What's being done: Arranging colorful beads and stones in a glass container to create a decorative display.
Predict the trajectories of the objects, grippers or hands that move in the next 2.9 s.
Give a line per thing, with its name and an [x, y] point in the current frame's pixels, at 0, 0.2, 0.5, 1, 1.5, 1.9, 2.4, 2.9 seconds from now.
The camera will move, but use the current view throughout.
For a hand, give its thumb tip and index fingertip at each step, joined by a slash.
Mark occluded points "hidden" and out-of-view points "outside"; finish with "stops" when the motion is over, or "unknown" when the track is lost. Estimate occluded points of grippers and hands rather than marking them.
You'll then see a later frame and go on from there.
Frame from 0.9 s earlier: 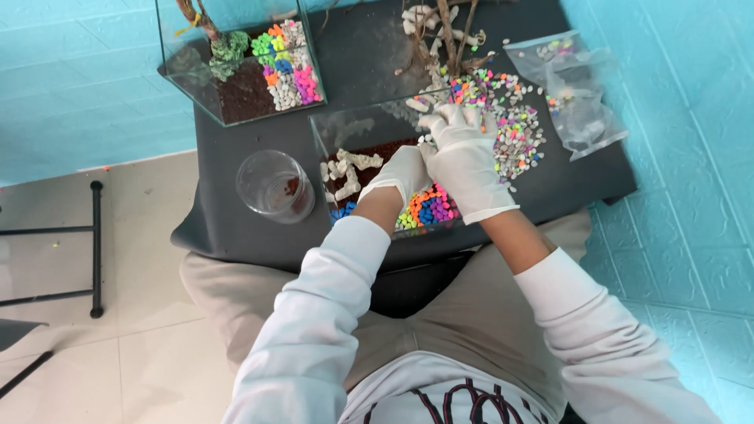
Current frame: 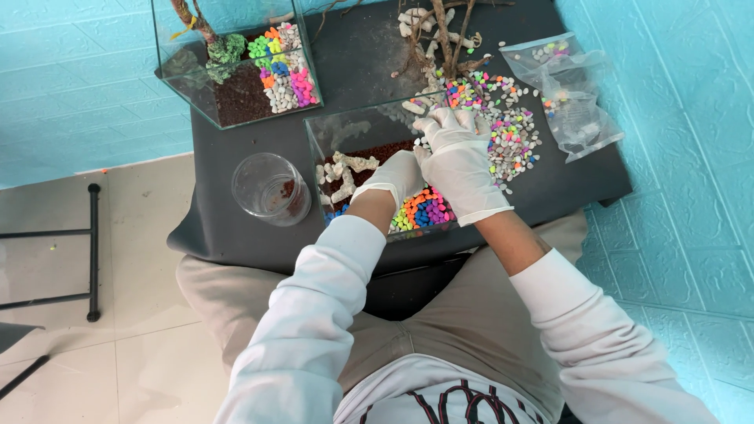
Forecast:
small orange pebble: hidden hidden hidden hidden hidden [532, 172] [447, 160] hidden
left hand: [419, 189]/[413, 180] [424, 198]/[412, 192] [420, 195]/[410, 190] [410, 187]/[405, 183] [430, 178]/[418, 177] [431, 178]/[421, 174] [407, 172]/[403, 172] [394, 186]/[398, 175]
right hand: [417, 150]/[420, 127] [418, 151]/[420, 128] [420, 151]/[421, 128] [420, 151]/[421, 129] [533, 160]/[536, 156] [526, 171]/[532, 167] [452, 169]/[454, 161] [428, 213]/[424, 207]

